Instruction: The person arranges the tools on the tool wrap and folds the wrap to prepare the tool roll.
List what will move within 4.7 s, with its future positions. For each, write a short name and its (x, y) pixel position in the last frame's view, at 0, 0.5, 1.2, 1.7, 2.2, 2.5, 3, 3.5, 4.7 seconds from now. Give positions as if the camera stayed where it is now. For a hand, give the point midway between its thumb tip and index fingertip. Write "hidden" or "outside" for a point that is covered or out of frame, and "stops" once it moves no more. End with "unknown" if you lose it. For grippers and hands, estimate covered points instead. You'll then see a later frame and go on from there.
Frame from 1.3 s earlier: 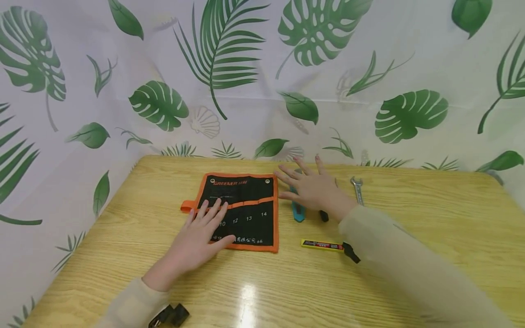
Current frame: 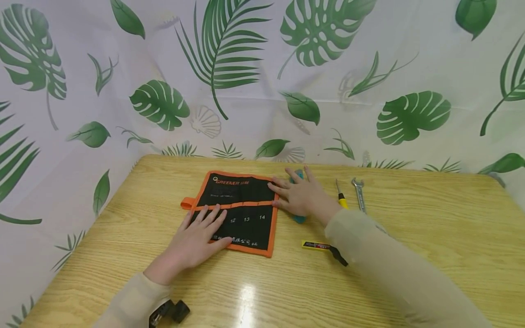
right hand: (277, 191) (279, 197) (281, 206) (281, 214) (279, 224) (277, 229) (273, 238) unknown

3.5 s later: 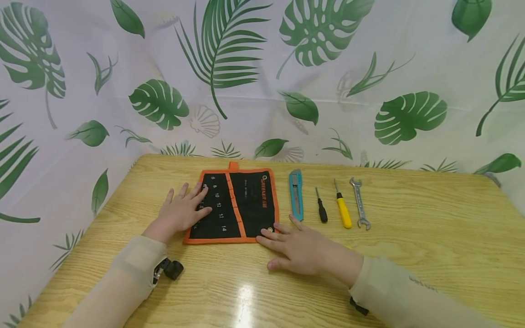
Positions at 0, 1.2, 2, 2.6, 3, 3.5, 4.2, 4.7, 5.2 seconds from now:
left hand: (222, 194) (221, 206) (223, 213) (223, 215) unknown

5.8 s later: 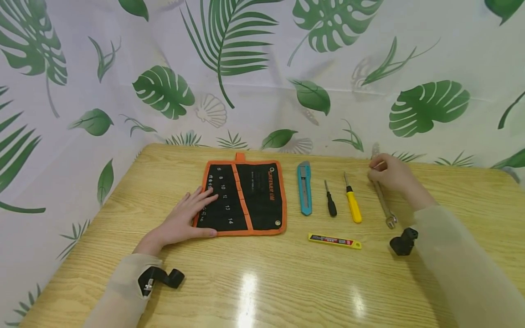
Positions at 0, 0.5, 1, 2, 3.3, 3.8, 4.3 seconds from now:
silver open-end wrench: (382, 199) (386, 198) (390, 198) (397, 198) (381, 191) (354, 188) (329, 196)
right hand: (368, 169) (374, 166) (375, 167) (384, 168) (387, 159) (375, 168) (355, 180)

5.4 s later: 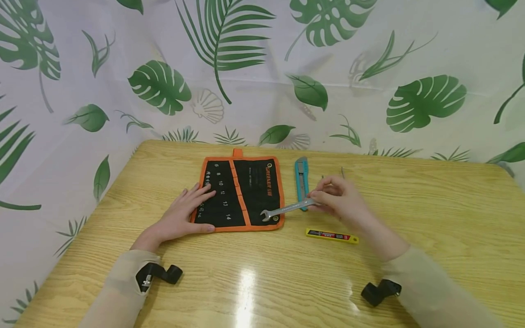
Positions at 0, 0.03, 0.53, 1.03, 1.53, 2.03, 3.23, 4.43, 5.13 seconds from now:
silver open-end wrench: (292, 208) (291, 208) (282, 210) (281, 212) (275, 216) (270, 217) (257, 218) stops
right hand: (316, 190) (316, 191) (306, 196) (305, 205) (303, 211) (297, 213) (285, 213) (277, 214) (268, 215)

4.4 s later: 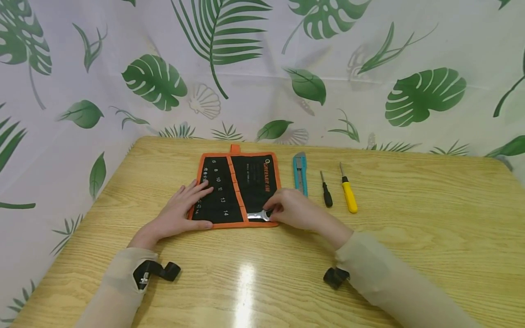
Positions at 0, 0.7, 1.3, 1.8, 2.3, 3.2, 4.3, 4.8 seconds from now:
right hand: (275, 210) (266, 211) (262, 211) (269, 208) (307, 195) (315, 166) (304, 169) (307, 170)

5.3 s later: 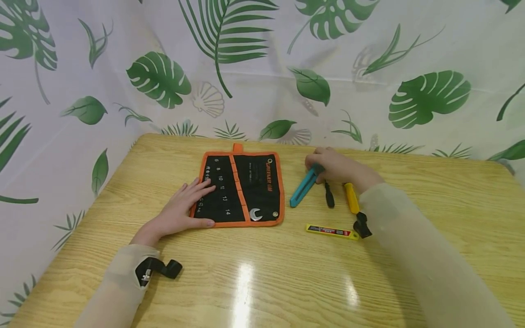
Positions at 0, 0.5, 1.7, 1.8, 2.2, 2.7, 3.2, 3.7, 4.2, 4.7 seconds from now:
teal utility knife: (307, 183) (307, 181) (292, 181) (290, 182) (281, 187) (278, 190) (274, 192) (272, 191) (267, 194) (260, 196)
right hand: (316, 175) (319, 172) (311, 178) (308, 178) (300, 180) (295, 181) (288, 183) (293, 184) (291, 190) (284, 193)

